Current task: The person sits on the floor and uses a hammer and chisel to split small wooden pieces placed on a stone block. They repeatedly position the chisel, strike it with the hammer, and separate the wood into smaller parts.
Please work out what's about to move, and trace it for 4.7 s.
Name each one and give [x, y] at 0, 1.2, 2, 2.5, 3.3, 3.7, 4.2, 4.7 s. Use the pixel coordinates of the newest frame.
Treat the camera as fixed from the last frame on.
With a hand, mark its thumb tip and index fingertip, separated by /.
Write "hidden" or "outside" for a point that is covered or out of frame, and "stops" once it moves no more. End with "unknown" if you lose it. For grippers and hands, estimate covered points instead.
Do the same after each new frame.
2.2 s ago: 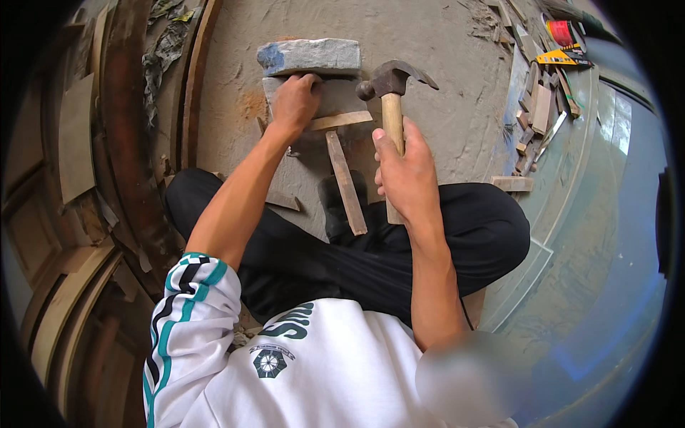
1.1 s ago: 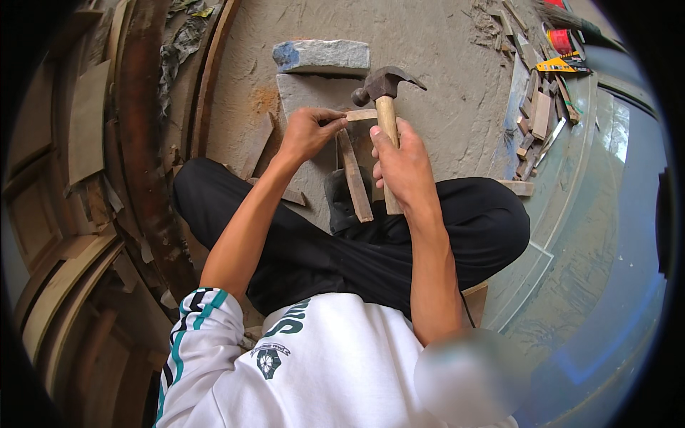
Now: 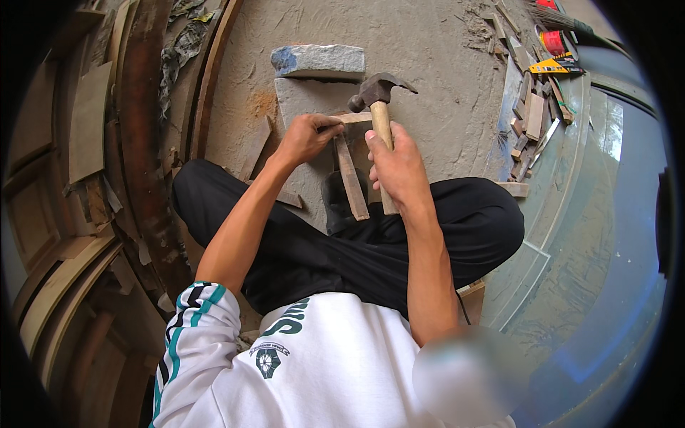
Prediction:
claw hammer with wooden handle: [381, 122] [372, 122] [371, 122] [365, 128] [366, 126] [369, 127] [359, 133] [372, 125]
left hand: [341, 129]/[339, 123] [343, 134]/[341, 127] [343, 135]/[340, 128] [341, 135]/[340, 128] [341, 133]/[338, 129] [341, 136]/[339, 132] [340, 133]/[339, 128] [323, 131]/[322, 129]
right hand: [371, 132]/[375, 140] [363, 141]/[374, 126] [360, 143]/[370, 134] [359, 144]/[370, 132] [358, 144]/[368, 130] [360, 144]/[371, 132] [356, 149]/[366, 141] [364, 142]/[374, 131]

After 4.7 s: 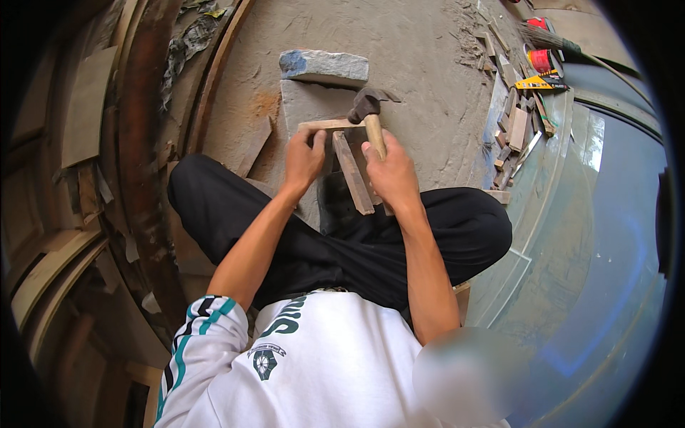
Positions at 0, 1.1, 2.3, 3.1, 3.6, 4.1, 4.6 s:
claw hammer with wooden handle: [374, 129] [365, 142] [366, 140] [363, 138] [369, 127] [382, 114] [363, 144]
left hand: [324, 134]/[322, 132] [336, 156]/[366, 163] stops
right hand: [366, 145]/[374, 135] [364, 147]/[372, 134] [363, 147]/[369, 143] [360, 144]/[370, 139] [364, 138]/[371, 136] [367, 131]/[377, 126] [364, 145]/[370, 140]

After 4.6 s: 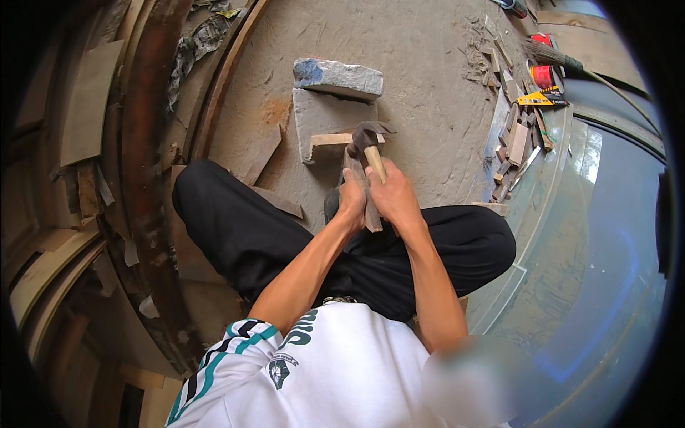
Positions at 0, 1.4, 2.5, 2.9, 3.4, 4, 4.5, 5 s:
claw hammer with wooden handle: [374, 157] [389, 132] [386, 134] [371, 153] [374, 138] [426, 158] [412, 193] [391, 179]
dark L-shaped wooden corner piece: [362, 184] [360, 185] [360, 183] [359, 183] [356, 174] [364, 189] [354, 242] [333, 270]
left hand: [344, 166]/[370, 178] [343, 167]/[368, 179] [342, 165]/[365, 177] [342, 163]/[364, 175] [341, 156]/[364, 166] [352, 167]/[371, 189] [335, 225]/[359, 257] [324, 307]/[344, 284]
right hand: [376, 159]/[381, 154] [378, 150]/[383, 150] [381, 149]/[386, 145] [373, 158]/[377, 159] [369, 151]/[373, 155] [418, 156]/[415, 171] [408, 206]/[419, 207] [400, 185]/[407, 177]

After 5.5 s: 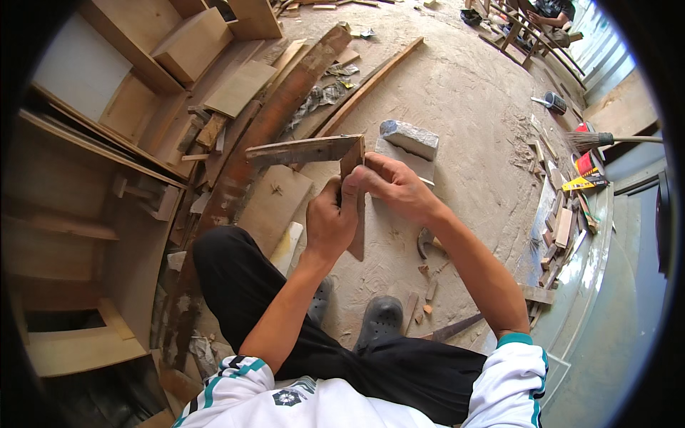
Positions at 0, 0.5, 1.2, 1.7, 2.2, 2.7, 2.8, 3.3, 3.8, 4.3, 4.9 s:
dark L-shaped wooden corner piece: [340, 155] [398, 137] [381, 133] [361, 121] [383, 124] [386, 129] [386, 129] [386, 133] stops
left hand: [355, 180]/[355, 193] [371, 149]/[348, 136] [349, 141]/[347, 168] [330, 133]/[329, 165] [352, 135]/[344, 162] [355, 139]/[351, 161] [355, 140]/[350, 161] [357, 144]/[352, 167] [354, 146]/[346, 171] [357, 142]/[352, 166] [353, 141]/[345, 174]
right hand: [362, 167]/[349, 172] [409, 142]/[401, 150] [374, 152]/[384, 144] [355, 145]/[368, 133] [374, 145]/[387, 141] [375, 147]/[388, 142] [374, 147]/[386, 143] [367, 149]/[371, 146] [367, 153]/[370, 146] [365, 147]/[374, 144] [354, 167]/[364, 149]

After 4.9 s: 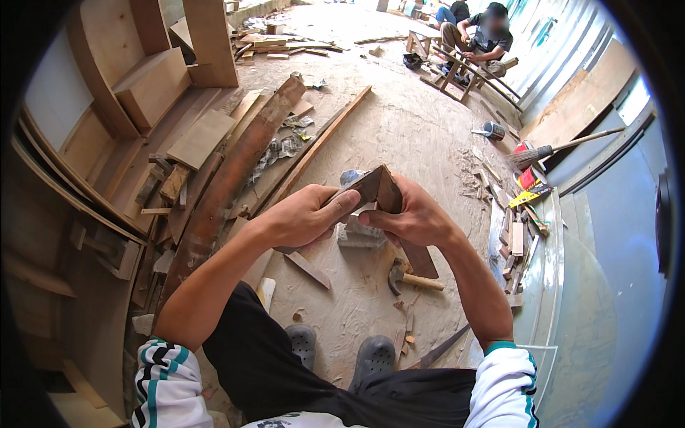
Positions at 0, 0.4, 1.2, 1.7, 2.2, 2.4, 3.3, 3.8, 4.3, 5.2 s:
dark L-shaped wooden corner piece: [380, 186] [380, 186] [375, 195] [372, 188] [367, 187] [367, 173] [338, 168] [337, 175] [305, 182] [344, 238]
left hand: [356, 193]/[342, 225] [357, 195]/[338, 226] [352, 209]/[343, 226] [350, 199]/[337, 228] [349, 199]/[335, 227] [343, 183]/[332, 216] [324, 158]/[330, 210] [320, 164]/[340, 205] [328, 173]/[326, 181] [299, 258]/[277, 264]
right hand: [360, 217]/[363, 200] [371, 216]/[368, 199] [369, 222]/[369, 202] [374, 220]/[376, 198] [369, 218]/[375, 195] [361, 210]/[372, 180] [376, 189]/[378, 175] [362, 193]/[377, 182] [329, 218]/[336, 198] [375, 244]/[378, 234]

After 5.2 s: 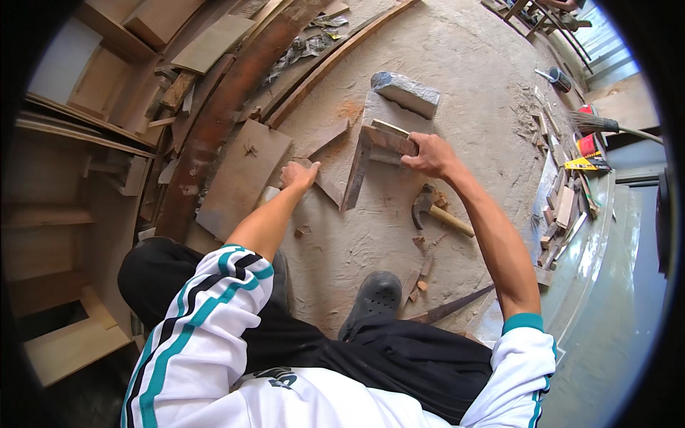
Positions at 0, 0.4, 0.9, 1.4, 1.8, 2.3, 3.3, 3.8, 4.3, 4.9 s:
dark L-shaped wooden corner piece: [368, 144] [384, 128] [398, 141] [382, 197] [321, 190] [298, 208] [212, 196] stops
lighter L-shaped wooden corner piece: [311, 164] [300, 119] [342, 61] [328, 49] [298, 99] [288, 95] [413, 123] [425, 135] [429, 135] [421, 127]
left hand: [317, 163]/[294, 168] [307, 133]/[300, 122] [347, 83]/[357, 62] [350, 60]/[352, 70] [307, 100]/[307, 104] [291, 97]/[298, 99] [374, 80]/[454, 94] [402, 82]/[462, 123] [404, 87]/[457, 124] [361, 58]/[435, 127]
right hand: [404, 158]/[411, 147] [435, 146]/[443, 130] [478, 192]/[497, 168] [409, 218]/[429, 207] [306, 197]/[325, 194] [280, 212]/[291, 206] [450, 202]/[475, 142] [452, 201]/[479, 168] [454, 198]/[478, 157] [444, 192]/[471, 159]

